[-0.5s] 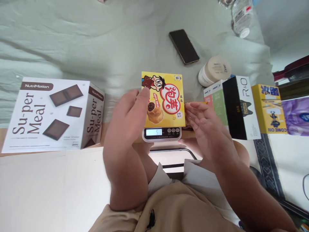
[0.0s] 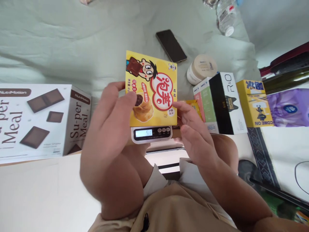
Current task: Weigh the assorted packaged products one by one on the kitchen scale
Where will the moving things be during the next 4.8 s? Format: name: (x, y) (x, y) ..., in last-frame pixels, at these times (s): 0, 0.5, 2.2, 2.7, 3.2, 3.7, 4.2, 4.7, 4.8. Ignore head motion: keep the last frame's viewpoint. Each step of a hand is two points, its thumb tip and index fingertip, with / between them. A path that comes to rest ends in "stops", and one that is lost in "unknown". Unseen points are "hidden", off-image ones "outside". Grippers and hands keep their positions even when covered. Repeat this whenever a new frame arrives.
yellow cream puff box: (152, 90) (279, 95) (257, 98) stops
white Su-per Meal box: (41, 121) (41, 121) (41, 121) (41, 121) (41, 121) (70, 111) (164, 104) (157, 103) (157, 103)
left hand: (134, 94)/(140, 89) outside (292, 161)/(305, 153) (166, 182)/(175, 182) outside outside (135, 171)/(136, 124) (125, 169)/(115, 139) (137, 175)/(118, 146)
right hand: (177, 124)/(171, 105) outside (274, 139)/(269, 136) (185, 169)/(180, 159) (67, 170)/(83, 132) (87, 182)/(94, 129) (179, 142)/(176, 119) (197, 147)/(197, 125) (200, 151)/(198, 131)

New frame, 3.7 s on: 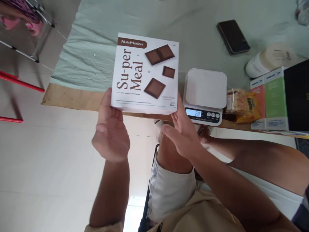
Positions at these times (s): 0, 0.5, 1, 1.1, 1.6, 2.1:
white Su-per Meal box: (146, 73) (228, 80) (226, 75) stops
left hand: (96, 129)/(114, 88) (214, 119)/(212, 84) (189, 125)/(186, 96) (198, 133)/(190, 102) (203, 125)/(186, 95) (210, 119)/(191, 91)
right hand: (157, 125)/(168, 87) (239, 119)/(244, 94) (265, 126)/(268, 104) (265, 134)/(263, 115) (243, 128)/(238, 113) (234, 123)/(231, 110)

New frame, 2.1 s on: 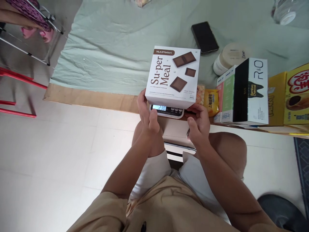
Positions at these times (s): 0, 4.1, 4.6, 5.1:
right hand: (187, 117)/(190, 106) outside outside unknown

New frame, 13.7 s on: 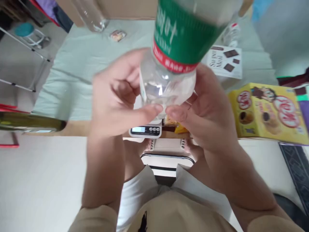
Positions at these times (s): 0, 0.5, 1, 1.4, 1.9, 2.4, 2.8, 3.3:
clear bottle with green label: (179, 48) (150, 87) stops
left hand: (158, 116)/(152, 70) (138, 114)/(139, 95) (107, 111)/(113, 94) (118, 103)/(116, 101) (117, 104)/(115, 102) (120, 103)/(115, 100) (128, 112)/(120, 94) (144, 122)/(137, 98)
right hand: (162, 115)/(178, 72) (137, 115)/(144, 94) (150, 116)/(156, 94) (152, 116)/(158, 99) (158, 115)/(164, 99) (175, 107)/(169, 99) (169, 105)/(167, 100) (142, 121)/(148, 104)

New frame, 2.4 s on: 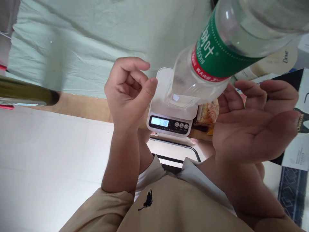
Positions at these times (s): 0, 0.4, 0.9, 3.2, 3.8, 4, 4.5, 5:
clear-wrapped pastry snack: (208, 113) (208, 113) (208, 113) (208, 113) (211, 108) (210, 109) (210, 102) (178, 100)
left hand: (158, 79)/(148, 69) (165, 99)/(156, 57) (186, 119)/(183, 73) (112, 78)/(114, 61) (206, 124)/(225, 99) (205, 125)/(225, 98) (202, 122)/(220, 85) (172, 117)/(182, 74)
right hand: (286, 111)/(266, 88) (269, 103)/(242, 88) (185, 117)/(209, 89) (190, 139)/(186, 141) (211, 147)/(218, 138) (210, 146)/(215, 136) (206, 141)/(215, 128) (195, 113)/(190, 107)

